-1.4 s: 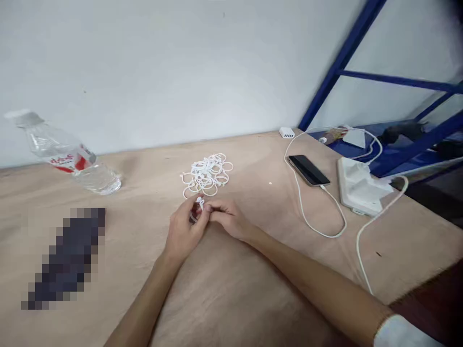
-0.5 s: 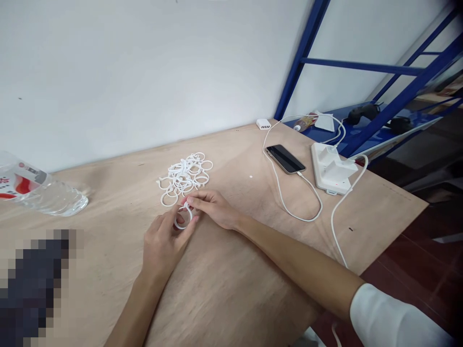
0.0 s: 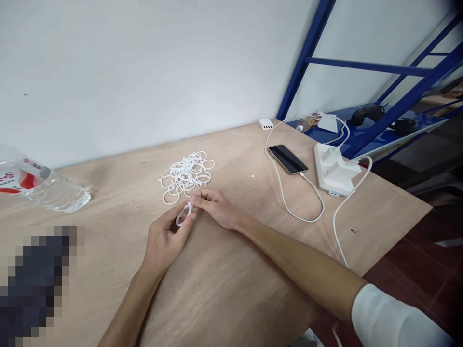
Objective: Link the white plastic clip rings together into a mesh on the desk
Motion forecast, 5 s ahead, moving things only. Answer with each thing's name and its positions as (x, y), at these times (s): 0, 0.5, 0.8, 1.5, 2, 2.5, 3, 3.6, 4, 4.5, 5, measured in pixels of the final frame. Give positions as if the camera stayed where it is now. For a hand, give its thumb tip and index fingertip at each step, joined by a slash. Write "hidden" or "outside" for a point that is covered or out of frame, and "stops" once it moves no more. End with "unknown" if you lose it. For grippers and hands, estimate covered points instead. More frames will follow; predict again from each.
white plastic clip ring: (184, 215) (198, 236) stops
white plastic clip ring: hidden hidden hidden (200, 192) (194, 206) (196, 212) (181, 205) (181, 211) (179, 211) (179, 219) (191, 220)
white plastic clip ring: hidden hidden hidden (206, 201) (205, 205) (209, 191) (222, 188) (242, 184) (259, 181) (259, 181) (241, 192)
left hand: (193, 214)/(192, 203) (213, 239)/(209, 215) (201, 224)/(206, 212) (196, 216)/(196, 205) (202, 220)/(206, 210) (202, 220)/(200, 218) (186, 212)/(176, 202) (191, 210)/(184, 200) (188, 212)/(182, 200) (189, 216)/(186, 207) (197, 221)/(199, 206)
right hand: (188, 197)/(193, 207) (203, 189)/(199, 179) (204, 189)/(199, 185) (212, 191)/(203, 187) (200, 190)/(200, 191) (213, 183)/(205, 177) (199, 190)/(191, 188) (188, 193)/(182, 197) (195, 190)/(187, 193) (183, 202)/(180, 208) (245, 169)/(242, 165)

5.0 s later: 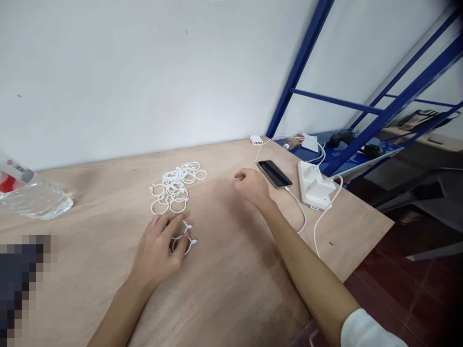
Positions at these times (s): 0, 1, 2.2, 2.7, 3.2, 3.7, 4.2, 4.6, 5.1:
white plastic clip ring: (180, 230) (190, 259) stops
white plastic clip ring: (230, 203) (191, 224) (173, 225) (172, 227) (175, 233) (169, 265) stops
white plastic clip ring: hidden (177, 206) (177, 206) (177, 206) (175, 214) (179, 226) (173, 231) (174, 220) (172, 221)
left hand: (186, 232)/(189, 216) (186, 227)/(186, 222) (178, 226)/(178, 209) (180, 230)/(180, 215) (181, 221)/(179, 220) (181, 226)/(175, 225) (172, 221)/(169, 218) (182, 225)/(173, 209) (182, 226)/(175, 211)
right hand: (236, 182)/(233, 178) (192, 220)/(180, 221) (182, 219)/(177, 215) (181, 224)/(180, 222) (195, 207)/(187, 207) (195, 207)/(187, 208) (182, 223)/(176, 219) (184, 215)/(179, 211) (182, 218)/(180, 216)

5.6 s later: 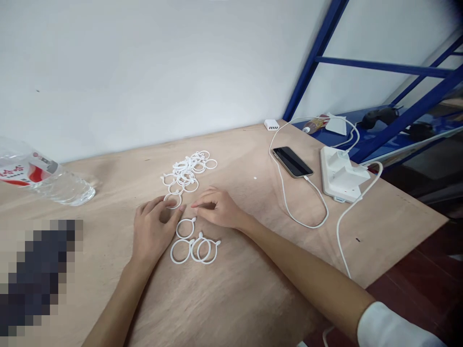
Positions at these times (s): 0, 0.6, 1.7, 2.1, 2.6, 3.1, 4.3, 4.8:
white plastic clip ring: (172, 200) (182, 206) (186, 210) (188, 217) (195, 214) stops
white plastic clip ring: hidden hidden (176, 188) (176, 188) (177, 195) (161, 203) (182, 208) (182, 211)
left hand: (183, 207)/(177, 205) (183, 214)/(184, 197) (187, 218)/(191, 201) (192, 221)/(194, 206) (186, 205)/(180, 201) (170, 205)/(167, 208) (191, 214)/(183, 193) (185, 212)/(186, 201)
right hand: (196, 209)/(190, 210) (192, 208)/(193, 197) (196, 208)/(193, 216) (206, 202)/(192, 194) (207, 199)/(193, 193) (193, 208)/(188, 203) (190, 204)/(190, 203) (190, 206)/(186, 203)

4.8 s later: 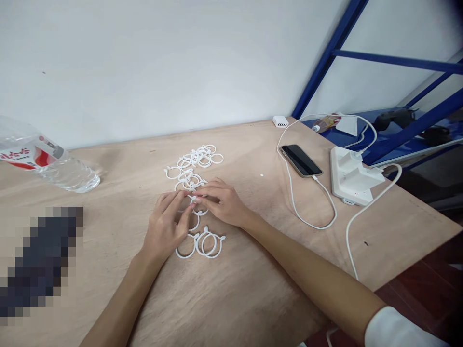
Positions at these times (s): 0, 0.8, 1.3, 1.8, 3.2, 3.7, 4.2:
white plastic clip ring: (187, 203) (190, 204) (190, 205) (191, 207) (184, 237) stops
white plastic clip ring: hidden hidden hidden hidden (196, 190) (183, 199) (189, 210)
left hand: (191, 205)/(192, 194) (192, 207)/(197, 199) (193, 207)/(198, 203) (194, 208)/(196, 194) (188, 200)/(191, 205) (193, 203)/(186, 186) (196, 212)/(196, 198)
right hand: (195, 199)/(191, 196) (194, 199)/(195, 206) (194, 200)/(198, 207) (195, 200)/(195, 207) (202, 194)/(201, 195) (198, 201)/(190, 204) (203, 202)/(195, 204)

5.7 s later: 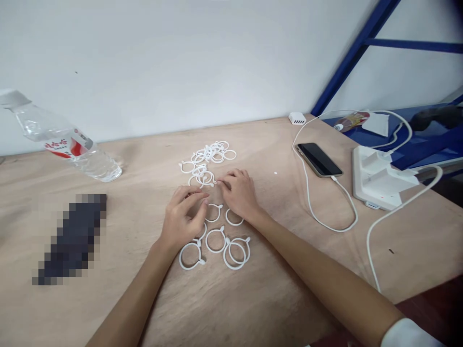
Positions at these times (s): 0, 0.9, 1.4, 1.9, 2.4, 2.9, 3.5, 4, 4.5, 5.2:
white plastic clip ring: hidden (206, 190) (207, 197) (211, 199) (216, 211) stops
white plastic clip ring: hidden hidden (196, 186) (196, 186) (197, 189) (199, 191) (208, 199) (206, 205) (212, 212) (212, 208)
white plastic clip ring: hidden hidden hidden hidden (205, 181) (205, 181) (205, 181) (205, 181) (205, 181) (207, 192)
white plastic clip ring: hidden hidden hidden hidden (203, 173) (203, 173) (203, 173) (203, 173) (203, 173) (217, 185)
left hand: (203, 201)/(209, 197) (209, 198)/(204, 177) (209, 203)/(206, 189) (211, 205)/(210, 193) (198, 193)/(194, 183) (203, 197)/(200, 196) (209, 204)/(210, 187) (209, 207)/(210, 196) (210, 204)/(212, 203) (211, 201)/(205, 199)
right hand: (218, 182)/(215, 182) (213, 185)/(203, 185) (211, 196)/(208, 196) (213, 197)/(213, 202) (216, 194)/(207, 197) (221, 186)/(212, 185) (214, 195)/(210, 195) (213, 200)/(215, 202) (217, 197)/(212, 202) (222, 185)/(211, 186)

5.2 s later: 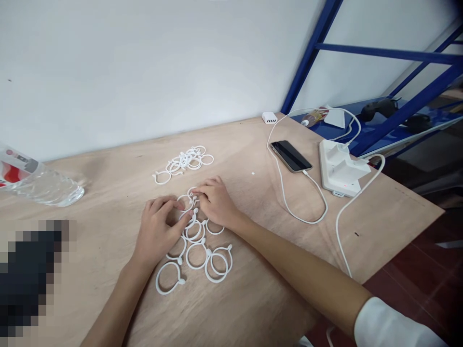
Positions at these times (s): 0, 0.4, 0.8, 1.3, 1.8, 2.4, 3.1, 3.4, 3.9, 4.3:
white plastic clip ring: (184, 202) (182, 205) (182, 206) (183, 203) (180, 206) (181, 212) (180, 213) (179, 213) (182, 209) (182, 209)
white plastic clip ring: (195, 194) (201, 184) (201, 184) (201, 184) (201, 184) (201, 184) (201, 184) (201, 184) (180, 194) (178, 202)
left hand: (189, 212)/(184, 210) (186, 211)/(180, 212) (185, 210)/(181, 213) (188, 211)/(180, 210) (184, 213)/(178, 197) (184, 216)/(185, 202) (185, 217)/(185, 204) (184, 216)/(188, 200) (186, 211)/(176, 185) (181, 209)/(176, 190)
right hand: (201, 192)/(189, 195) (207, 187)/(197, 186) (200, 199)/(191, 192) (194, 202)/(188, 194) (196, 201)/(186, 194) (193, 204)/(190, 208) (191, 203)/(190, 208) (205, 194)/(197, 187) (187, 203)/(183, 206) (188, 203)/(184, 209)

